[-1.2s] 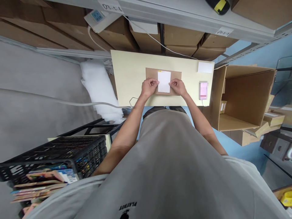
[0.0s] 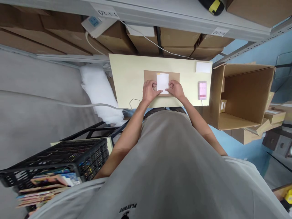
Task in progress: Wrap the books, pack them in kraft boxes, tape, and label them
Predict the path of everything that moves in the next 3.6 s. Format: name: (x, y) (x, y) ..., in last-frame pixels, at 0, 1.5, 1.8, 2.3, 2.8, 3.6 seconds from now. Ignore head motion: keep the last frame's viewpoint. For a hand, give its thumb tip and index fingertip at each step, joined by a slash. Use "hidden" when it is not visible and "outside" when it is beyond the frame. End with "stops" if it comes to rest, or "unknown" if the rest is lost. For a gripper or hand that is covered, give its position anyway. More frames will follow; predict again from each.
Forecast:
left hand: (161, 91)/(157, 85) (163, 86)/(161, 75) (163, 87)/(161, 76) (164, 90)/(162, 79) (164, 90)/(162, 79) (148, 99)/(144, 89)
right hand: (166, 89)/(168, 86) (163, 83)/(164, 73) (163, 85)/(162, 76) (163, 85)/(164, 75) (164, 86)/(165, 76) (176, 99)/(180, 93)

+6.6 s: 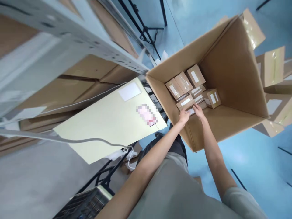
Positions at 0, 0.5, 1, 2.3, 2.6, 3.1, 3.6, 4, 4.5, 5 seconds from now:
stack of small orange booklets: (93, 213) (93, 213) (93, 213) (93, 213) (102, 196) (96, 205) (92, 217) outside outside outside
left hand: (190, 111)/(188, 107) (105, 188)/(110, 172) outside outside outside outside outside outside outside outside
right hand: (192, 104)/(192, 103) (117, 168)/(126, 144) outside outside outside outside outside outside outside outside

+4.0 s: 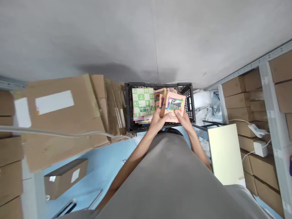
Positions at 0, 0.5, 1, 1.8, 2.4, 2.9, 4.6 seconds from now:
stack of small orange booklets: (173, 105) (181, 98) (186, 106) stops
green checkered book: (143, 102) (143, 102) (144, 102) (146, 99) (178, 111) (227, 164) (249, 160)
left hand: (171, 113)/(167, 109) (186, 107)/(183, 103) (144, 110)/(139, 105) (135, 106)/(135, 102) (173, 126)/(171, 120) (246, 174)/(244, 165) unknown
right hand: (175, 110)/(173, 104) (188, 99)/(182, 99) (160, 107)/(157, 103) (151, 116)/(152, 112) (190, 133)/(186, 124) (249, 176)/(245, 171) (272, 178)/(265, 170)

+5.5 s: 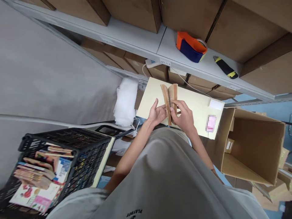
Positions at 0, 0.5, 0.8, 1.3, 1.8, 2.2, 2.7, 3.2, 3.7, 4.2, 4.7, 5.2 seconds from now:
green checkered book: (170, 105) (167, 94) (164, 91) (166, 91) (170, 95) (170, 94) (173, 91) (166, 96) (166, 91) (163, 99) (164, 98) (171, 98)
left hand: (159, 96)/(172, 104) (155, 105)/(152, 85) (154, 109)/(160, 95) (153, 108)/(158, 100) (159, 106)/(164, 102) (162, 106)/(158, 107) (169, 113)/(171, 104) (160, 106)/(164, 100) (161, 104)/(162, 99) (157, 105)/(157, 96) (160, 101)/(156, 101) (168, 113)/(170, 106)
right hand: (171, 108)/(168, 102) (171, 101)/(168, 93) (170, 99)/(169, 90) (176, 99)/(175, 89) (177, 102)/(176, 92) (181, 101)/(178, 91) (173, 96)/(180, 92) (173, 103)/(181, 93) (159, 102)/(171, 92) (167, 100)/(168, 101) (168, 101)/(172, 95) (168, 98)/(171, 98)

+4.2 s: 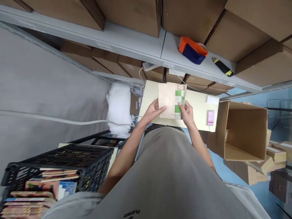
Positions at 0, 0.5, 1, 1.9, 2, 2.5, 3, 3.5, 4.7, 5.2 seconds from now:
green checkered book: (172, 101) (173, 100) (180, 99) (178, 103) (177, 101) (178, 102) (171, 102) (176, 104) (174, 109) (156, 100)
left hand: (168, 107)/(164, 98) (171, 103)/(164, 104) (180, 113)/(180, 107) (174, 108)/(173, 104) (174, 106)/(171, 103) (175, 112)/(172, 103) (169, 103)/(168, 102) (171, 107)/(170, 100) (166, 100)/(166, 103) (150, 100)/(150, 98)
right hand: (179, 102)/(177, 102) (178, 102)/(178, 96) (179, 99)/(178, 99) (185, 102)/(182, 98) (186, 101)/(186, 96) (179, 103)/(179, 106) (176, 103)/(179, 100) (180, 104)/(177, 103) (176, 107)/(175, 107) (161, 98)/(163, 100)

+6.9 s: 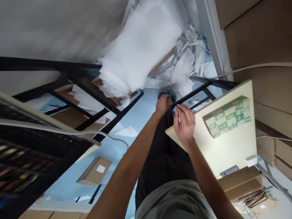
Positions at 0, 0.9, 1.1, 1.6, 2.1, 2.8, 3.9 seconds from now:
white foam wrap strip: (182, 72) (175, 65) (170, 64) hidden hidden outside (260, 203)
left hand: (168, 100)/(171, 97) (170, 88)/(172, 85) (169, 90)/(169, 85) (191, 122)/(192, 121) (258, 212)/(280, 197) (236, 170)/(234, 161) (220, 135)/(221, 131)

